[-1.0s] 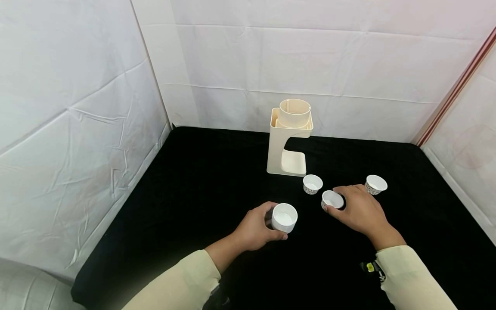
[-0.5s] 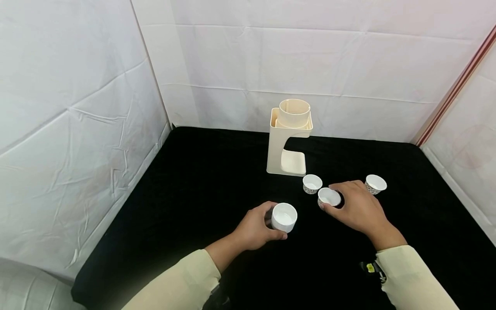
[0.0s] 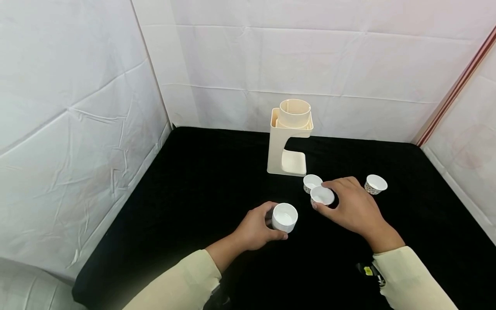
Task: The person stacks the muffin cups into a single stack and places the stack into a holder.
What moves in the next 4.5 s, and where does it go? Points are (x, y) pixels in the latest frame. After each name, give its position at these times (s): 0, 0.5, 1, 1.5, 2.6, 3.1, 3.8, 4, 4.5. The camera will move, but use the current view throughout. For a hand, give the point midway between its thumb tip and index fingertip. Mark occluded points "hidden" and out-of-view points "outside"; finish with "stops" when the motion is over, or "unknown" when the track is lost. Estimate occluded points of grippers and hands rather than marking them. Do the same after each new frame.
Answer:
white patterned muffin cup: (322, 198) (311, 200) (305, 201) (295, 204) (287, 213) stops
right hand: (310, 194) (301, 196) (294, 197) (285, 201) (277, 210) (277, 212) (284, 208) (289, 205) (303, 199)

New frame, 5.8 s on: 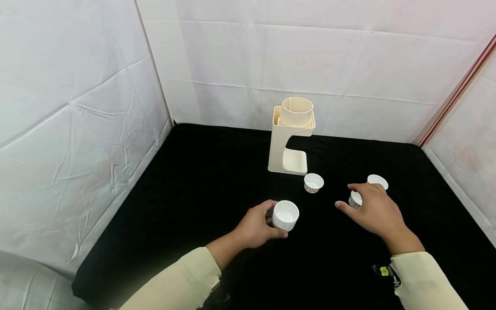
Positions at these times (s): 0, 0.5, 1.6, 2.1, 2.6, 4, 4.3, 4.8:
white patterned muffin cup: (356, 200) (361, 199) (359, 199) (359, 198) (355, 193) (327, 193) (320, 195) (308, 197)
right hand: (333, 192) (343, 192) (346, 194) (345, 192) (341, 188) (317, 190) (310, 192) (300, 191)

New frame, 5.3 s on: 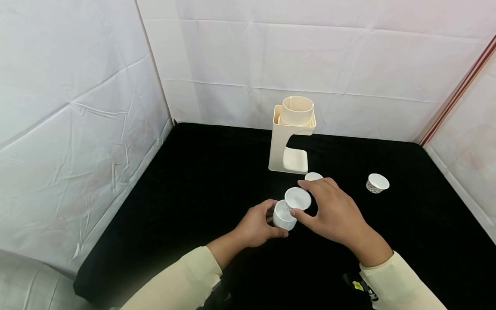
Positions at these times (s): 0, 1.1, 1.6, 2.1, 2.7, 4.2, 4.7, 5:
white patterned muffin cup: (298, 201) (287, 211) (287, 212) (286, 212) (286, 211) hidden hidden hidden
right hand: (289, 196) (280, 207) (279, 208) (279, 208) (289, 198) (306, 177) stops

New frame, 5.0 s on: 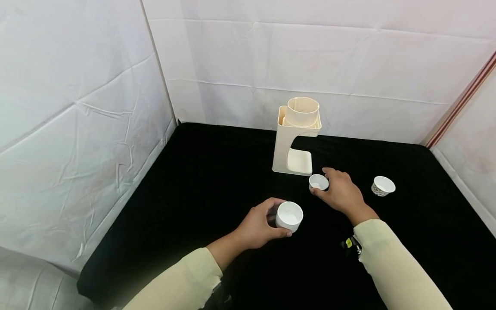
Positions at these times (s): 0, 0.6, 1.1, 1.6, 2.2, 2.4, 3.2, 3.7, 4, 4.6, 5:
white patterned muffin cup: (319, 183) (319, 183) (318, 186) (314, 191) (310, 194) (308, 196) (296, 206) (292, 212) (290, 214) (290, 213) hidden
right hand: (310, 178) (311, 178) (310, 180) (305, 186) (302, 188) (299, 190) (289, 200) (286, 207) (286, 208) (300, 195) (312, 187)

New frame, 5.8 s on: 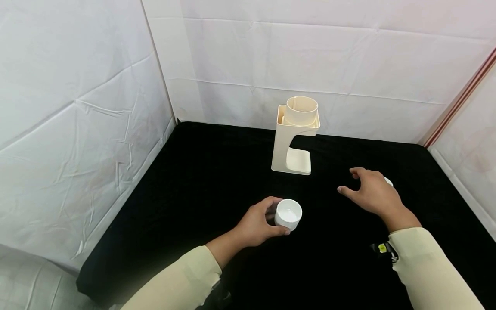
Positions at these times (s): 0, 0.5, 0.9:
right hand: (334, 178) (347, 176) (356, 176)

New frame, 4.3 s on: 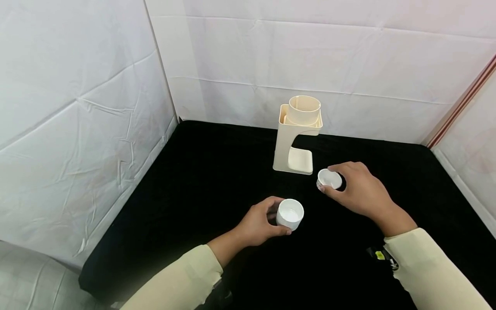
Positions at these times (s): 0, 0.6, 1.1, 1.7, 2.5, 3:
white patterned muffin cup: (329, 181) (309, 191) (297, 202) (293, 208) stops
right hand: (317, 178) (299, 189) (288, 199) (283, 206) (285, 209) (291, 214)

